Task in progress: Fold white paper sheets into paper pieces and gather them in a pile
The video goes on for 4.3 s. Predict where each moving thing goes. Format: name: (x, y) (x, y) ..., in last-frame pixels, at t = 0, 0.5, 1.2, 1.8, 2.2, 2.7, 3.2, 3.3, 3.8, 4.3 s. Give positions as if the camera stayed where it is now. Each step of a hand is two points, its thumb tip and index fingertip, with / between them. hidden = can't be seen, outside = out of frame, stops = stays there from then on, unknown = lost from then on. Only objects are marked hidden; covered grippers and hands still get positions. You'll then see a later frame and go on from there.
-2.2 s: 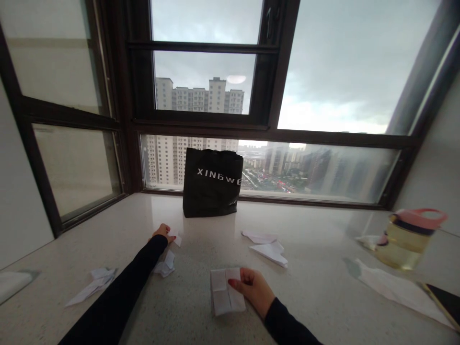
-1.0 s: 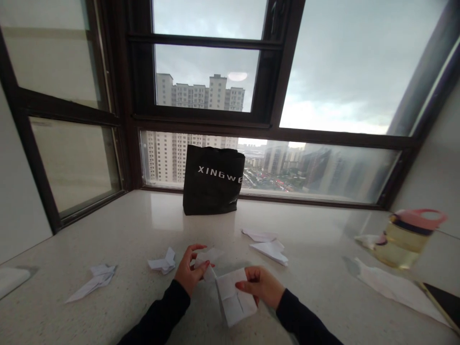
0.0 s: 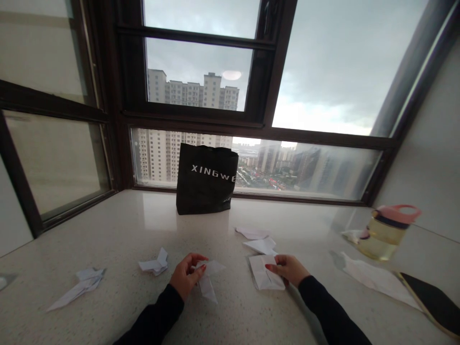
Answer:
winged folded paper piece: (208, 276) (207, 272) (213, 270) (213, 267) (223, 276) (226, 286) (217, 300) (217, 300) (216, 292) (224, 283)
small winged folded paper piece: (155, 264) (155, 264) (155, 264) (155, 264) (155, 264) (158, 260) (210, 302) (211, 302) (210, 289) (217, 280)
long pointed folded paper piece: (79, 287) (79, 287) (79, 287) (79, 287) (79, 287) (79, 287) (79, 287) (79, 287) (79, 287) (119, 286)
left hand: (206, 267)/(206, 262) (206, 264)/(203, 257) (209, 268)/(203, 257) (208, 266)/(200, 254) (219, 289)/(215, 266) (167, 270)/(156, 264) (203, 310)/(219, 301) (213, 316)/(225, 307) (152, 278)/(153, 265) (147, 257)/(152, 256)
right hand: (266, 266)/(273, 273) (266, 268)/(274, 274) (266, 268)/(271, 271) (271, 265)/(280, 268) (227, 278)/(232, 285) (224, 285)/(229, 295) (216, 306)/(209, 282) (215, 305)/(209, 278) (219, 300)/(223, 300) (222, 284)/(227, 293)

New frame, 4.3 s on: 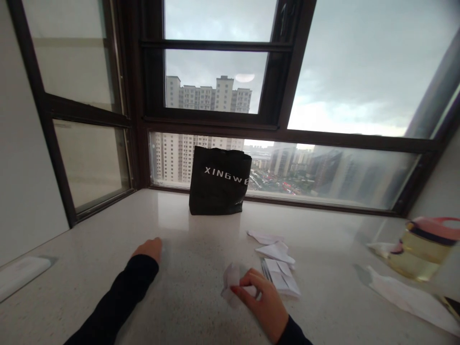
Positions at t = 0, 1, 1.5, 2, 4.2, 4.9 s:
winged folded paper piece: (236, 285) (239, 279) (237, 281) (234, 284) (290, 308) (290, 315)
long pointed folded paper piece: (142, 276) (224, 283) (229, 288) hidden hidden (311, 327)
left hand: (163, 251)/(167, 252) (231, 291)/(228, 276) (228, 283)/(229, 282) (232, 300)/(229, 271) unknown
right hand: (234, 285)/(239, 294) (239, 280)/(241, 287) (236, 282)/(242, 291) (235, 291)/(237, 291) (307, 331)/(303, 336) (205, 321)/(209, 282)

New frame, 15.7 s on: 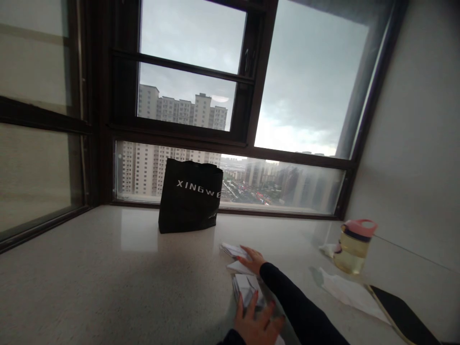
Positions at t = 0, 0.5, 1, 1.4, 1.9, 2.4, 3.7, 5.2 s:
stack of square folded papers: (247, 288) (201, 286) (175, 263) stops
long pointed folded paper piece: (278, 338) (235, 332) (182, 325) stops
triangular folded paper piece: (241, 266) (219, 284) (206, 284) (206, 287) stops
left hand: (271, 331)/(280, 319) (187, 302)/(197, 275) (187, 306)/(192, 268) (177, 324)/(203, 285) (178, 324)/(202, 288) stops
right hand: (239, 257)/(240, 246) (221, 283)/(221, 265) (234, 259)/(240, 247) (219, 286)/(214, 273) (222, 298)/(213, 279) stops

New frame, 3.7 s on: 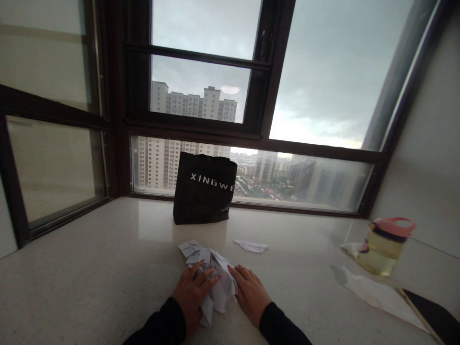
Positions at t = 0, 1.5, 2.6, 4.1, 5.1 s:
long pointed folded paper piece: (206, 310) (206, 310) (206, 310) (195, 327) hidden
triangular folded paper piece: (222, 278) (222, 278) (222, 278) (220, 288) (213, 295)
narrow flat folded paper piece: (250, 246) (250, 246) (251, 245) (228, 262) (218, 261)
left hand: (195, 308)/(219, 278) (196, 309)/(219, 279) (188, 257)/(184, 237) (193, 270)/(193, 253) (199, 320)/(204, 266)
right hand: (238, 288)/(228, 270) (238, 288)/(228, 270) (244, 254)/(240, 250) (231, 275)/(233, 259) (226, 280)/(224, 263)

